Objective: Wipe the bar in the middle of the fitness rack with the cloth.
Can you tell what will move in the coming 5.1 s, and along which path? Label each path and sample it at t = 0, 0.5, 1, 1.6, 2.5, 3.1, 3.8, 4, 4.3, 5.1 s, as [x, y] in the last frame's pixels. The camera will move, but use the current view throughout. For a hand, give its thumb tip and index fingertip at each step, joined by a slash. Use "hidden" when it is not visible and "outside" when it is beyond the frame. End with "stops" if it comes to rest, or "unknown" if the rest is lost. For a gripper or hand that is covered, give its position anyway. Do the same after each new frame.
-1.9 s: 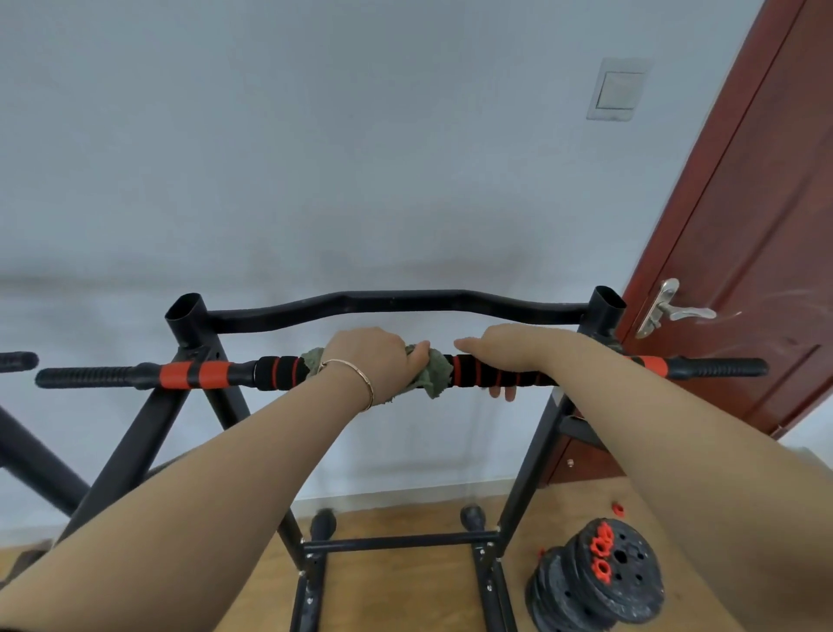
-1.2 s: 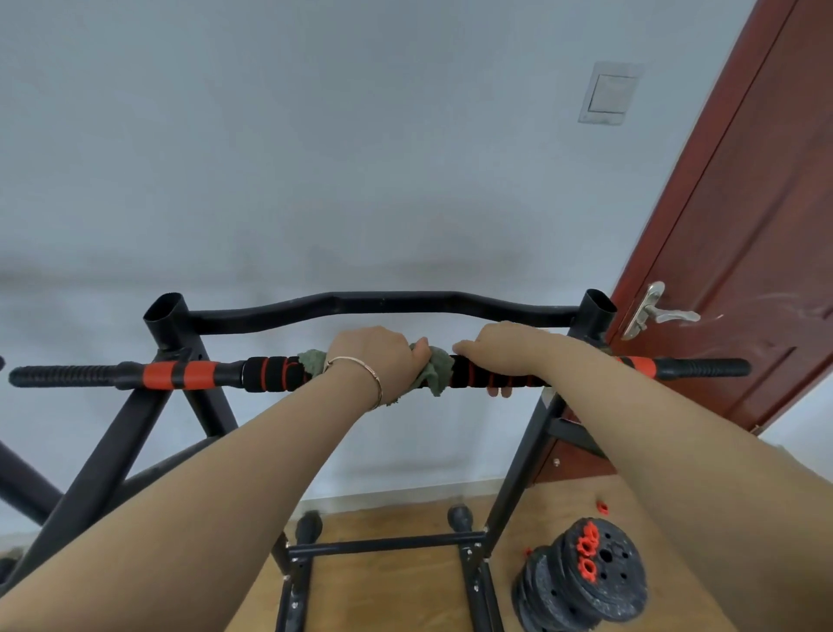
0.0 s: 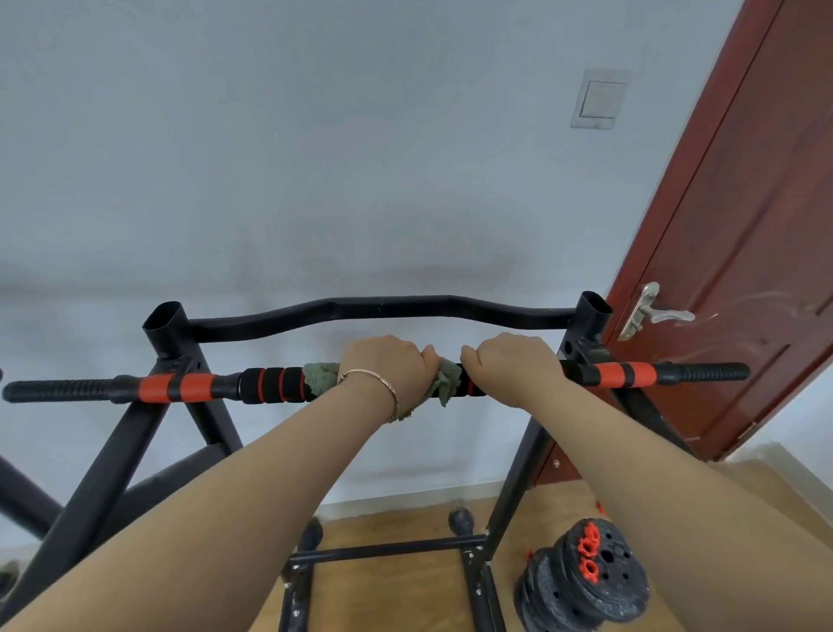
green cloth: [436, 381] [442, 378] [435, 375] [405, 387] [458, 403] [445, 414] [423, 398] [424, 399] [442, 400] [445, 401]
left hand: [416, 349]/[402, 362] [423, 339]/[400, 379] [394, 363]/[402, 349] [415, 347]/[396, 353] [400, 331]/[391, 331] [363, 381]/[378, 360] [376, 364]/[378, 367] [385, 344]/[368, 376] [381, 352]/[371, 362] [368, 367]/[375, 352]
right hand: [483, 355]/[487, 363] [463, 355]/[490, 394] [473, 351]/[501, 385] [459, 359]/[457, 361] [476, 330]/[478, 340] [431, 351]/[452, 376] [454, 367]/[462, 379] [442, 355]/[459, 379] [433, 340]/[448, 369] [431, 338]/[446, 365]

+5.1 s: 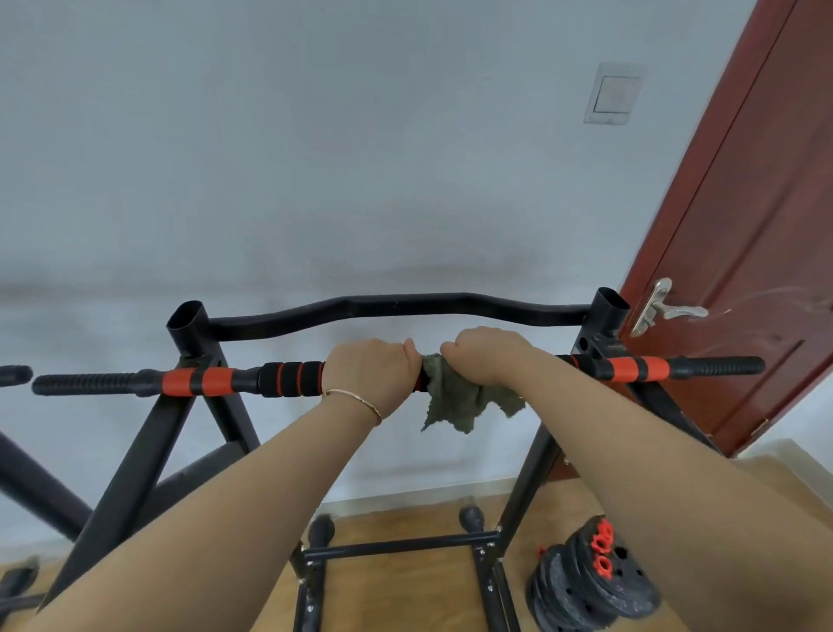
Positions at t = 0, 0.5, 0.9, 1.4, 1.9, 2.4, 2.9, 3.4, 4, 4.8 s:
green cloth: [463, 397] [447, 404] [458, 404] [497, 386] [494, 391] [493, 385] [451, 366] [433, 380] [437, 390] [472, 369]
black and red barbell bar: [416, 375] [413, 374] [419, 373] [439, 369] [439, 369] [439, 369] [439, 369] [425, 367] [430, 374] [440, 373]
left hand: [388, 364]/[394, 349] [387, 363]/[404, 339] [383, 369]/[395, 352] [518, 381]/[491, 343] [514, 364]/[473, 357] [498, 337]/[476, 344] [438, 339]/[430, 326] [449, 359]/[416, 356] [425, 371]/[422, 361] [481, 324]/[474, 313]
right hand: [449, 335]/[464, 361] [463, 349]/[474, 372] [450, 350]/[466, 363] [526, 339]/[536, 359] [531, 349]/[522, 346] [535, 354]/[516, 336] [536, 346]/[547, 355] [492, 361]/[487, 351] [484, 333]/[517, 369] [547, 337]/[541, 330]

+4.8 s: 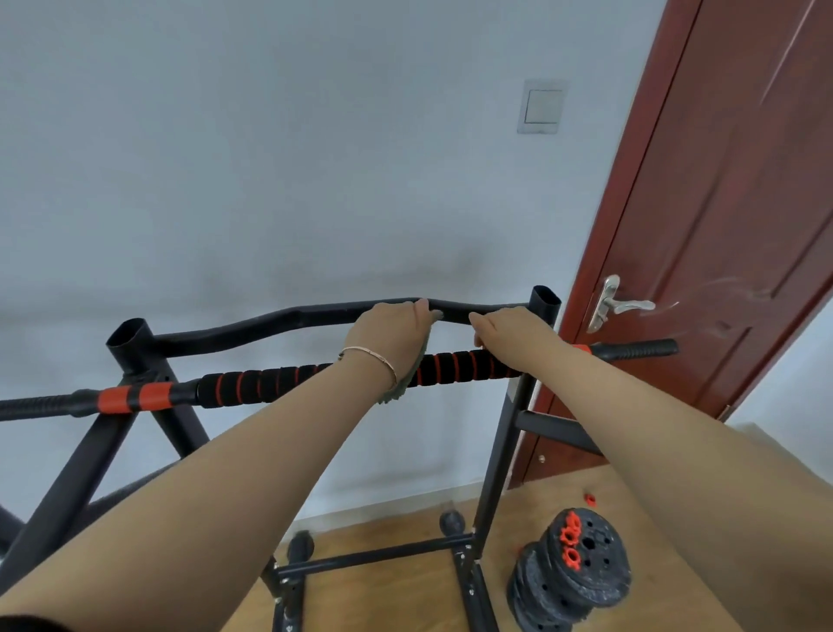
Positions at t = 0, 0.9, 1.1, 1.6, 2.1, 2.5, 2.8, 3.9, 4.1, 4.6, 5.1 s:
green cloth: [409, 369] [449, 385] [472, 379] [467, 388] [403, 358] [435, 383] [429, 336] [477, 382] [489, 382] [462, 358] [471, 353]
black and red barbell bar: [377, 374] [393, 376] [394, 374] [381, 374] [370, 368] [361, 366] [364, 367] [373, 375] stops
left hand: [415, 326]/[409, 316] [453, 347]/[446, 352] [459, 369]/[453, 366] [452, 339]/[443, 353] [346, 355]/[368, 316] [352, 361]/[362, 333] [346, 366]/[363, 340] [403, 361]/[419, 329] [405, 361]/[409, 363] [415, 366]/[425, 345] [418, 353]/[429, 339]
right hand: [483, 335]/[478, 329] [512, 370]/[516, 370] [495, 344]/[508, 368] [512, 364]/[515, 367] [397, 368]/[414, 347] [414, 341]/[429, 350] [439, 314]/[447, 328] [469, 362]/[479, 359] [463, 341]/[478, 359] [471, 341]/[483, 359] [480, 346]/[489, 361]

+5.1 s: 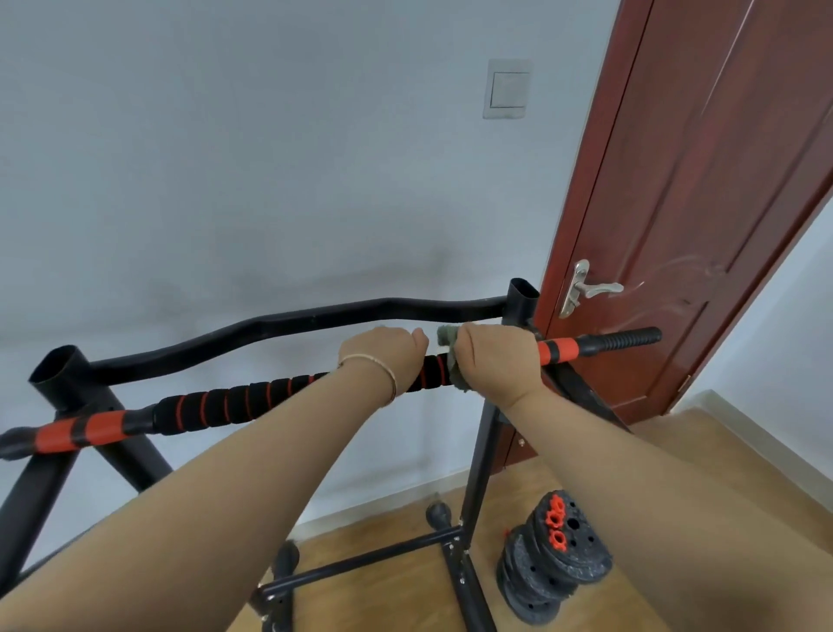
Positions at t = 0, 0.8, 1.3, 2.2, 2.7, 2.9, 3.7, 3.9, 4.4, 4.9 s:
green cloth: [452, 354] [475, 358] [506, 372] [533, 346] [544, 337] [553, 340] [561, 345] [540, 325] [548, 337] [550, 329]
black and red barbell bar: [355, 386] [354, 384] [371, 382] [383, 384] [390, 372] [385, 364] [387, 362] [381, 357] stops
left hand: [396, 359]/[406, 343] [404, 368]/[424, 344] [443, 355]/[453, 335] [453, 357]/[469, 327] [470, 339]/[486, 296] [473, 325]/[472, 296] [468, 331]/[472, 300] [478, 313]/[470, 333] [469, 329]/[476, 295] [471, 333]/[481, 334]
right hand: [460, 347]/[471, 362] [473, 330]/[484, 348] [491, 351]/[505, 358] [525, 313]/[529, 337] [552, 352]/[527, 310] [552, 337]/[524, 311] [508, 320]/[556, 353] [516, 321]/[548, 316] [515, 298]/[541, 322] [538, 318]/[565, 318]

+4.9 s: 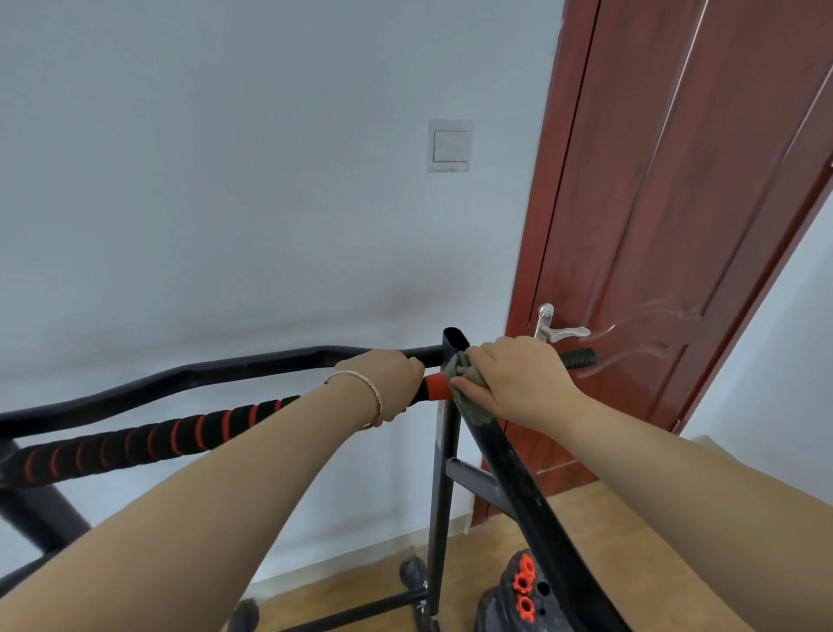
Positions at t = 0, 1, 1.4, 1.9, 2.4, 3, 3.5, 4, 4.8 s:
green cloth: [466, 384] [509, 387] [527, 404] [536, 393] [531, 392] [529, 373] [509, 410] [483, 414] [450, 397]
black and red barbell bar: [277, 417] [286, 411] [289, 422] [284, 419] [283, 422] [296, 421] [252, 431] stops
left hand: [389, 387]/[398, 388] [413, 378]/[427, 369] [422, 395]/[450, 355] [412, 395]/[427, 382] [412, 395]/[431, 385] [421, 400]/[438, 386] [486, 379]/[478, 359] [479, 395]/[452, 368] [417, 398]/[431, 376]
right hand: [451, 373]/[485, 373] [495, 380]/[514, 365] [491, 353]/[514, 378] [523, 372]/[551, 379] [522, 385]/[545, 387] [531, 355]/[533, 362] [517, 364]/[510, 360] [501, 363]/[524, 393] [521, 381]/[510, 366]

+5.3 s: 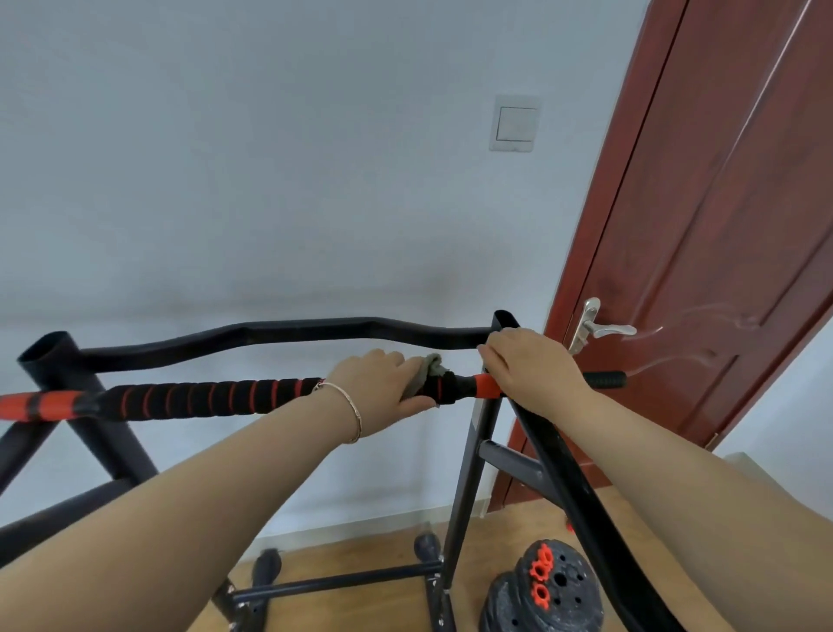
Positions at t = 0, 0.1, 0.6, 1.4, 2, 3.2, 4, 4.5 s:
green cloth: [424, 373] [419, 374] [393, 363] [374, 401] [369, 388] [307, 366] [344, 364] [291, 384]
left hand: [435, 393]/[417, 365] [427, 397]/[412, 361] [371, 385]/[402, 351] [404, 405]/[376, 391] [368, 393]/[351, 373] [299, 343]/[297, 335] [333, 351]/[337, 334] [307, 384]/[285, 375]
right hand: [488, 345]/[505, 364] [464, 365]/[475, 369] [454, 356]/[453, 355] [439, 376]/[437, 371] [449, 368]/[439, 362] [388, 361]/[377, 357] [402, 367]/[395, 365] [346, 369]/[342, 369]

